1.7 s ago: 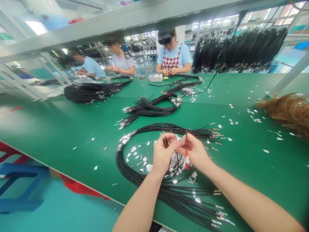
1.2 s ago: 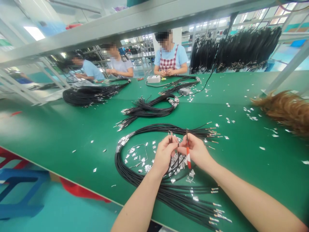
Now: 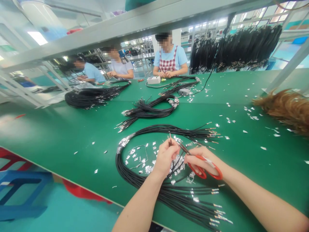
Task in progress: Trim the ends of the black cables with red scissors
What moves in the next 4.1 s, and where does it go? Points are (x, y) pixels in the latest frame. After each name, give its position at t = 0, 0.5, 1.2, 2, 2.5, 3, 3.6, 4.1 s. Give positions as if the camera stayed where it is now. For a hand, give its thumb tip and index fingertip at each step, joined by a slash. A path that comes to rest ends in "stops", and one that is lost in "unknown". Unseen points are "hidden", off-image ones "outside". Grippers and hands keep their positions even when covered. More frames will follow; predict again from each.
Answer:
red-handled scissors: (199, 162) (207, 141) (196, 145) (191, 142) (190, 142) (192, 144) (191, 154) (196, 146)
left hand: (178, 146)/(175, 149) (182, 142)/(185, 144) (183, 146)/(183, 150) (180, 143)/(180, 147) (180, 144)/(177, 148) (178, 142)/(178, 145) (176, 141)/(174, 144) (176, 141)/(174, 144)
right hand: (186, 158)/(193, 169) (192, 142)/(195, 134) (183, 142)/(190, 138) (180, 138)/(186, 136) (181, 137)/(187, 137) (184, 139)/(187, 140) (180, 151)/(186, 149) (187, 146)/(187, 145)

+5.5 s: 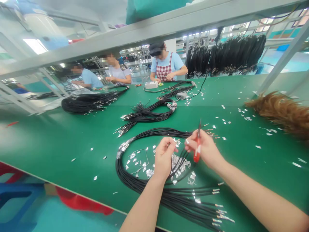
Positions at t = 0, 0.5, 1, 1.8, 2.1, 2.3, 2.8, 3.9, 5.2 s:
red-handled scissors: (198, 145) (181, 153) (186, 152) (194, 163) (201, 156) (193, 148) (195, 139) (191, 145) (188, 144)
left hand: (174, 142)/(175, 145) (170, 139)/(168, 137) (177, 143)/(178, 145) (175, 143)/(175, 145) (176, 143)/(177, 145) (180, 145)/(181, 146) (180, 143)/(186, 146) (180, 145)/(178, 151) (180, 145)/(178, 151)
right hand: (186, 142)/(195, 140) (170, 151)/(178, 145) (177, 146)/(183, 144) (182, 156)/(190, 166) (185, 152)/(190, 151) (182, 146)/(185, 141) (186, 134)/(187, 132) (182, 142)/(186, 142) (186, 147)/(180, 149)

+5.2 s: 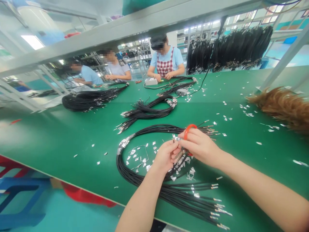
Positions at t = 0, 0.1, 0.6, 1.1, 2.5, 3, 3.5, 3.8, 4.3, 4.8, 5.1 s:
red-handled scissors: (187, 140) (184, 142) (187, 148) (198, 150) (194, 146) (196, 161) (199, 154) (194, 137) (189, 135) (190, 137) (189, 140)
left hand: (179, 142)/(178, 148) (181, 144)/(178, 149) (188, 150)/(185, 153) (175, 140)/(175, 142) (178, 142)/(179, 146) (173, 138)/(173, 145) (176, 139)/(179, 144) (183, 142)/(184, 142) (181, 143)/(179, 148) (180, 142)/(177, 143) (180, 143)/(178, 145)
right hand: (186, 144)/(180, 146) (184, 147)/(181, 149) (190, 151)/(188, 155) (187, 150)/(191, 144) (185, 140)/(186, 138) (180, 158)/(189, 163) (184, 149)/(189, 148) (184, 135)/(187, 129) (179, 136)/(183, 132) (179, 137)/(183, 131) (179, 138)/(182, 136)

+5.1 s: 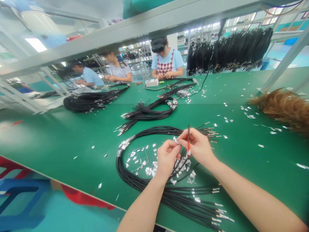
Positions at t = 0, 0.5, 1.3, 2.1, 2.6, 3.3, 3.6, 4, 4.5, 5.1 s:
red-handled scissors: (189, 142) (190, 141) (190, 145) (192, 155) (197, 146) (192, 154) (204, 158) (185, 151) (175, 152) (189, 160)
left hand: (180, 145)/(178, 147) (180, 144)/(181, 149) (181, 146)/(180, 150) (178, 143)/(177, 146) (175, 141)/(175, 145) (187, 161)/(189, 164) (189, 156)/(190, 159) (169, 140)/(169, 141) (165, 140)/(165, 140) (166, 138)/(168, 143)
right hand: (179, 140)/(182, 139) (180, 139)/(185, 136) (182, 141)/(184, 141) (183, 152)/(189, 148) (189, 144)/(188, 143) (196, 160)/(192, 163) (197, 161)/(199, 153) (174, 146)/(180, 142) (164, 149)/(175, 147) (174, 158)/(178, 160)

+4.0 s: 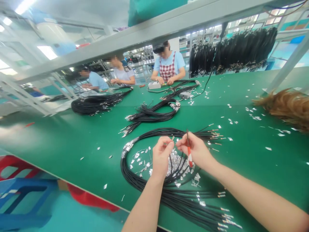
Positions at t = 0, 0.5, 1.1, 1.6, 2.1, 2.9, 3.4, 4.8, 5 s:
red-handled scissors: (189, 153) (179, 154) (193, 162) (196, 162) (229, 199) (247, 178) (247, 177) (218, 157) (221, 151)
bundle of black cables: (139, 184) (137, 182) (137, 183) (138, 183) (140, 182) (145, 184) (144, 187) (140, 179) (141, 180)
left hand: (172, 142)/(172, 143) (168, 141)/(169, 141) (170, 140)/(172, 145) (172, 142)/(174, 146) (203, 180)/(190, 148) (191, 151)/(183, 138) (211, 218)/(208, 197) (198, 160)/(197, 158) (199, 161)/(197, 160)
right hand: (178, 148)/(184, 144) (168, 151)/(179, 149) (178, 159)/(182, 162) (182, 156)/(191, 167) (221, 203)/(217, 192) (234, 167)/(232, 161) (233, 169)/(230, 162) (205, 152)/(208, 148) (207, 146)/(210, 141)

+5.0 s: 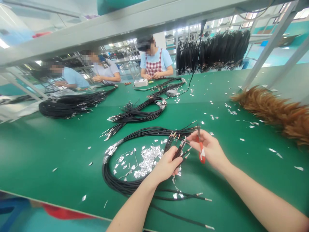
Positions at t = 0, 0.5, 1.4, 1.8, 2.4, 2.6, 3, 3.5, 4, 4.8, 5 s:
red-handled scissors: (201, 146) (201, 141) (192, 149) (190, 147) (183, 147) (184, 149) (185, 150) (184, 157) (186, 157) (182, 158) (183, 162)
left hand: (182, 158)/(181, 157) (182, 157)/(180, 158) (179, 154)/(176, 152) (177, 153)/(174, 152) (173, 150)/(169, 150) (174, 150)/(169, 150) (173, 150)/(172, 153) (171, 149)/(167, 148) (171, 149)/(166, 150) (182, 161)/(175, 162) (183, 164)/(177, 166)
right hand: (189, 143)/(191, 138) (190, 136)/(196, 135) (179, 144)/(184, 143) (176, 143)/(183, 141) (172, 143)/(176, 140) (173, 143)/(178, 141) (173, 144)/(179, 144) (175, 157)/(181, 153) (176, 156)/(181, 154) (184, 164)/(184, 166) (187, 165)/(186, 170)

